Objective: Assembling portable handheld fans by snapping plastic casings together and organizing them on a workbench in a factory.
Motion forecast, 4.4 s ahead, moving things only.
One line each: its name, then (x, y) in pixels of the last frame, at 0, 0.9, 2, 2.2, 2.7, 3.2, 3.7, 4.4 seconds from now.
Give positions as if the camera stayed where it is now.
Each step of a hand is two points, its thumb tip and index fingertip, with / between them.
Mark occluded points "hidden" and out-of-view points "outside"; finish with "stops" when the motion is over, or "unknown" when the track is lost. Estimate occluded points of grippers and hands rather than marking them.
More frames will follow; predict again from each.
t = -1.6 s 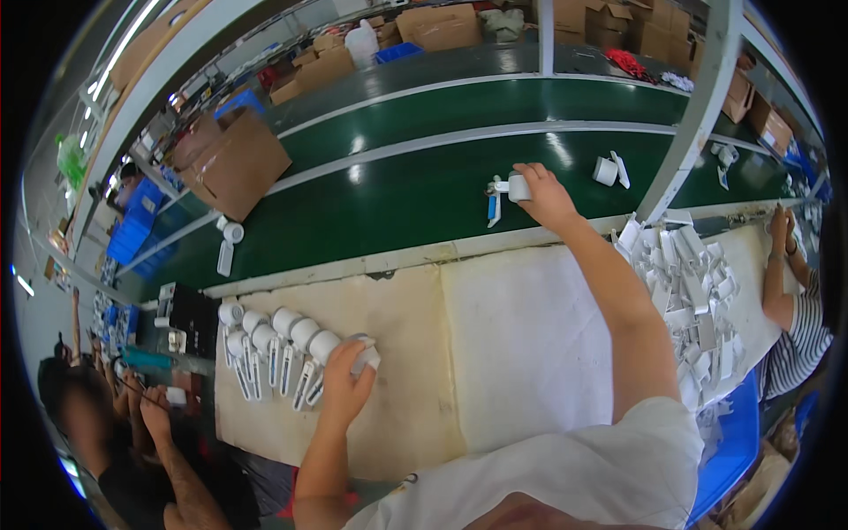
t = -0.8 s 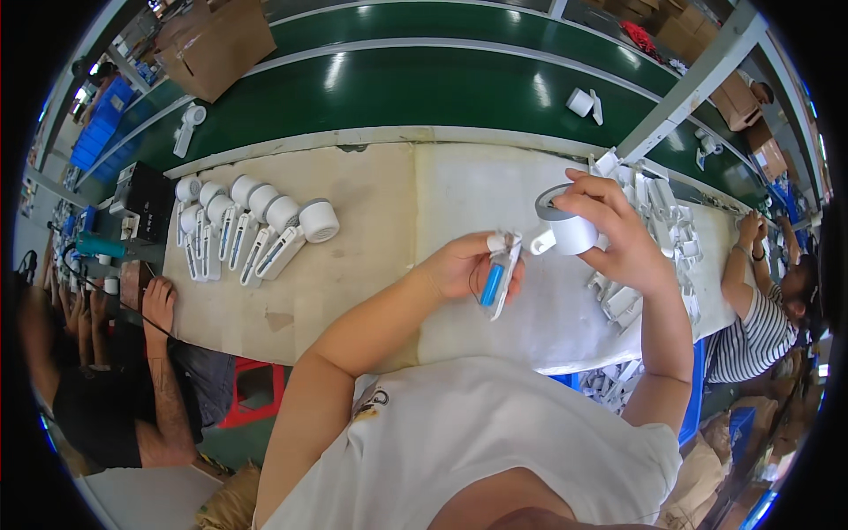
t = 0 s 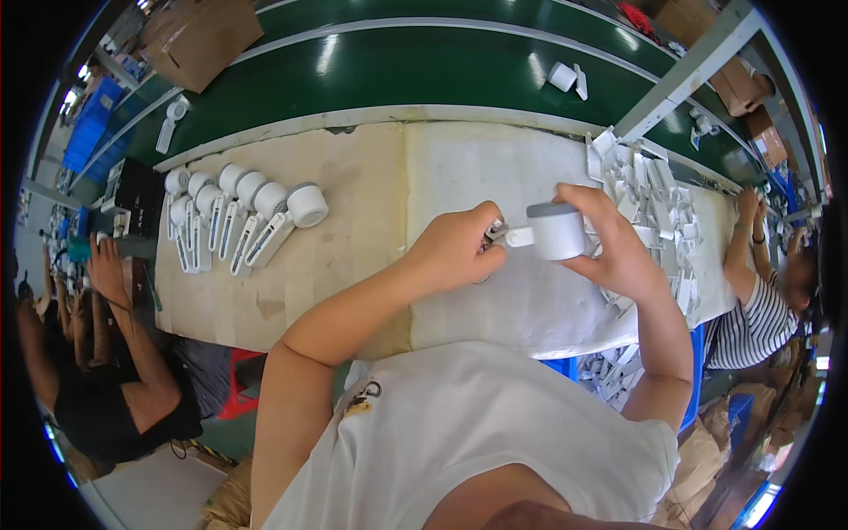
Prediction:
white handheld fan: (537, 235) (486, 242) (395, 182) (391, 175) (388, 167) (406, 179) (295, 232) (267, 208)
white handheld fan: (567, 78) (567, 78) (567, 78) (567, 78) (567, 78) (567, 78) (567, 78) (475, 59)
white plastic handle cover: hidden (603, 154) (457, 202) (454, 193) (441, 194) (444, 219) (341, 229) (247, 243)
left hand: (496, 253)/(492, 233) (478, 260)/(487, 247) (417, 189)/(415, 166) (413, 179)/(412, 154) (404, 174)/(401, 152) (421, 204)/(421, 179) (284, 251)/(274, 236) (355, 198)/(366, 189)
right hand: (565, 247)/(547, 213) (597, 139)/(618, 147) (466, 226)/(472, 196) (462, 211)/(470, 187) (447, 211)/(462, 163) (449, 270)/(457, 247) (504, 101)/(515, 84) (505, 89)/(493, 62)

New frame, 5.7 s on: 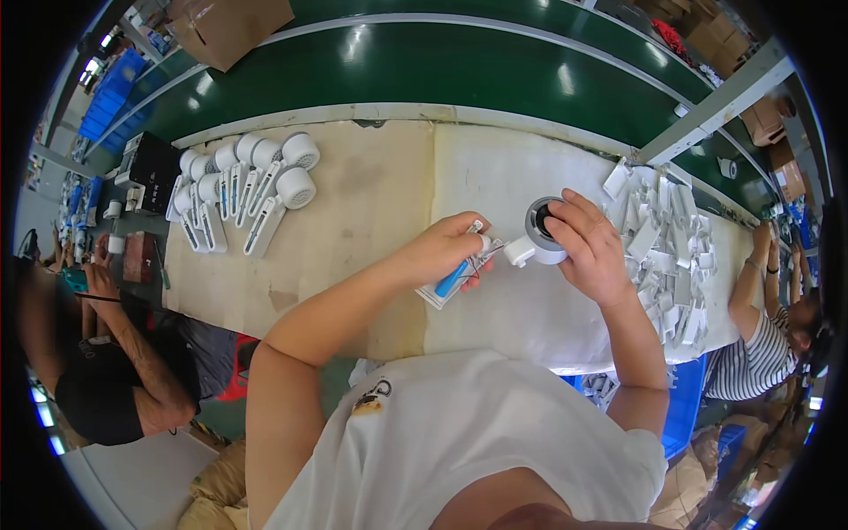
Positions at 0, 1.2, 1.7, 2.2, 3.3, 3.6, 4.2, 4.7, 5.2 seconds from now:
white handheld fan: (523, 244) (496, 245) (465, 186) (451, 179) (343, 213) (321, 205) stops
white plastic handle cover: hidden hidden (672, 194) (483, 204) hidden hidden (291, 242) stops
left hand: (479, 235)/(491, 237) (483, 261)/(488, 256) (473, 196)/(482, 186) (457, 186)/(470, 173) (328, 233)/(324, 208) (314, 223)/(308, 191) (401, 142)/(541, 110) (340, 166)/(468, 152) (533, 144)/(531, 161)
right hand: (559, 239)/(547, 219) (589, 234)/(593, 218) (632, 230)/(654, 203) (491, 231)/(502, 182) (506, 232)/(507, 212) (526, 205)/(527, 192) (478, 182)/(479, 171) (480, 196)/(478, 182) (467, 192)/(469, 180)

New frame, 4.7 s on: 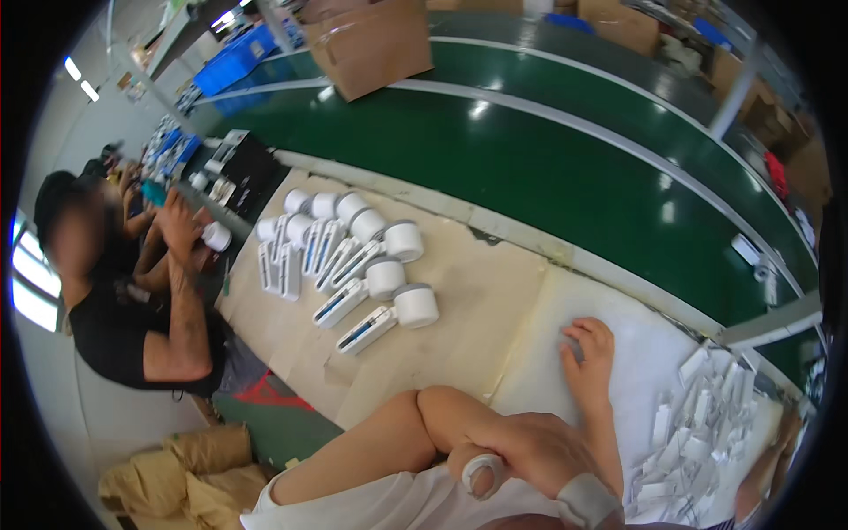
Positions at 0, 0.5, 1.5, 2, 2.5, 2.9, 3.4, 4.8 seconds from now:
white handheld fan: hidden (787, 337) (787, 337) (787, 337) (787, 337) (787, 337) (787, 337) (751, 271)
left hand: (476, 456)/(588, 492) (643, 332)/(632, 340) (633, 335)/(619, 339) (635, 341)/(624, 339) (642, 330)/(635, 334) (637, 334)/(625, 336) (635, 336)/(624, 341) (604, 273)/(601, 295)
right hand: (571, 348)/(575, 335) (561, 339)/(567, 327) (554, 337)/(563, 322) (554, 340)/(566, 313) (562, 344)/(575, 310) (560, 339)/(573, 308) (564, 342)/(577, 314) (740, 285)/(757, 265)

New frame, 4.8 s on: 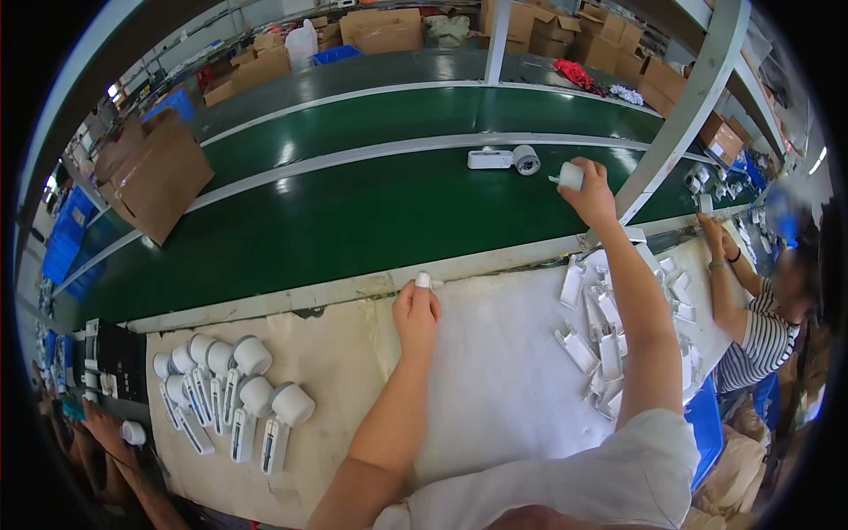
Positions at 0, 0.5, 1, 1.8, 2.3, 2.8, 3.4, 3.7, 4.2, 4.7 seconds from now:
white handheld fan: (568, 178) (551, 347) (532, 385) (539, 398) (506, 436) (454, 366) (454, 386) (446, 382) (448, 387) (444, 376)
white plastic handle cover: (578, 350) (578, 350) (578, 350) (578, 350) (578, 350) (555, 332) (524, 357) (522, 365) (514, 370) (499, 368)
left hand: (423, 279)/(433, 297) (465, 326)/(527, 369) (494, 385)/(505, 381) (505, 428)/(498, 406) (495, 455)/(487, 441) (463, 385)/(476, 376) (475, 406)/(480, 377) (468, 402)/(463, 365) (465, 409)/(460, 378) (461, 392)/(463, 371)
right hand: (571, 194)/(577, 165) (612, 379)/(572, 307) (565, 406)/(556, 368) (565, 421)/(554, 394) (532, 446)/(510, 413) (570, 340)/(561, 316) (541, 360)/(539, 327) (522, 381)/(530, 339) (499, 392)/(489, 366) (495, 384)/(493, 343)

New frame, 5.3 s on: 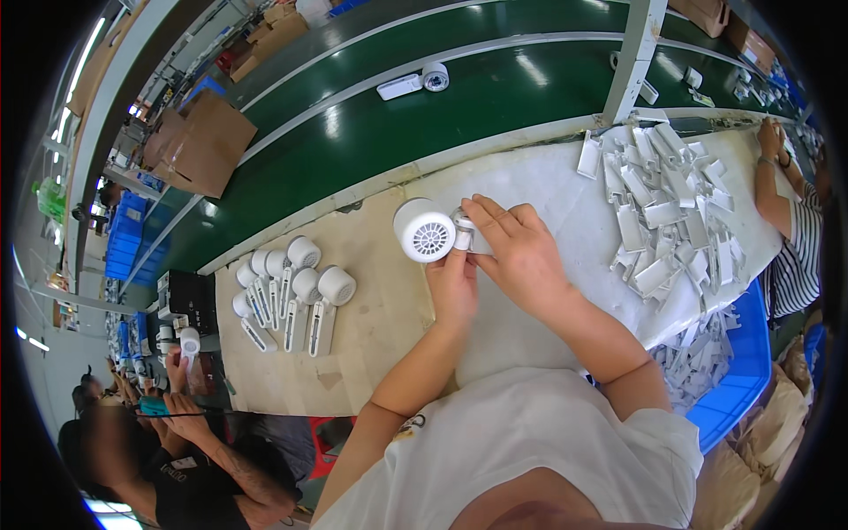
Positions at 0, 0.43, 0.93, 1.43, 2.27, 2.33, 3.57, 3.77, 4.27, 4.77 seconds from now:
white handheld fan: (301, 257) (301, 257) (301, 257) (301, 257) (249, 268) (251, 267) hidden hidden hidden hidden
white handheld fan: (305, 291) (305, 291) (305, 291) (305, 291) (260, 287) (260, 286) hidden hidden hidden hidden
white handheld fan: (333, 293) (333, 293) (333, 293) (333, 293) (280, 294) (280, 292) hidden hidden hidden hidden
white handheld fan: (441, 235) (418, 237) (423, 283) (351, 294) hidden hidden hidden hidden hidden hidden
bunch of white handheld fans: (266, 290) (266, 290) (266, 290) (266, 290) (226, 297) (226, 294) hidden hidden (238, 292) (238, 292)
pink and purple water bottle: hidden hidden hidden hidden hidden hidden hidden hidden (105, 165) (511, 234)
left hand: (456, 237)/(452, 218) (435, 239)/(434, 213) (412, 309)/(401, 290) (344, 311)/(324, 296) (279, 310)/(263, 299) (278, 309)/(261, 298) unknown
right hand: (484, 256)/(471, 206) (492, 253)/(504, 248) (491, 294)/(480, 269) (500, 271)/(487, 255) (504, 266)/(495, 255) (506, 263)/(498, 252) (505, 267)/(499, 259) (500, 273)/(494, 265) (496, 266)/(486, 250) (529, 271)/(508, 171)

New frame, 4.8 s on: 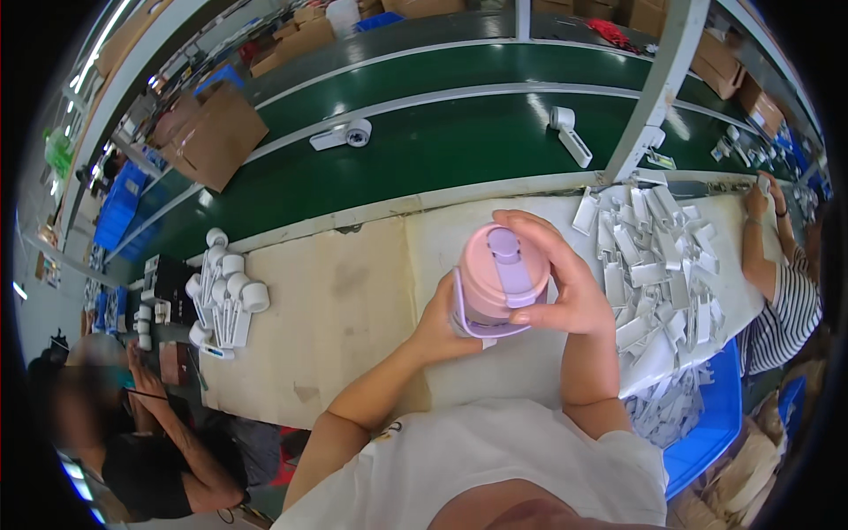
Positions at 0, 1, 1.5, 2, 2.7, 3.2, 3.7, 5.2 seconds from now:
pink and purple water bottle: (501, 281) (530, 365) (526, 378) (526, 374) (522, 368) (523, 387) (523, 379) (512, 338)
left hand: (489, 331)/(474, 264) (513, 382)/(523, 311) (510, 381)/(530, 309) (515, 375)/(534, 311) (512, 373)/(529, 299) (505, 370)/(533, 316) (514, 368)/(533, 300) (511, 382)/(499, 311)
right hand: (514, 320)/(509, 226) (570, 271)/(512, 249) (548, 299)/(491, 308) (545, 298)/(494, 306) (538, 295)/(489, 305) unknown

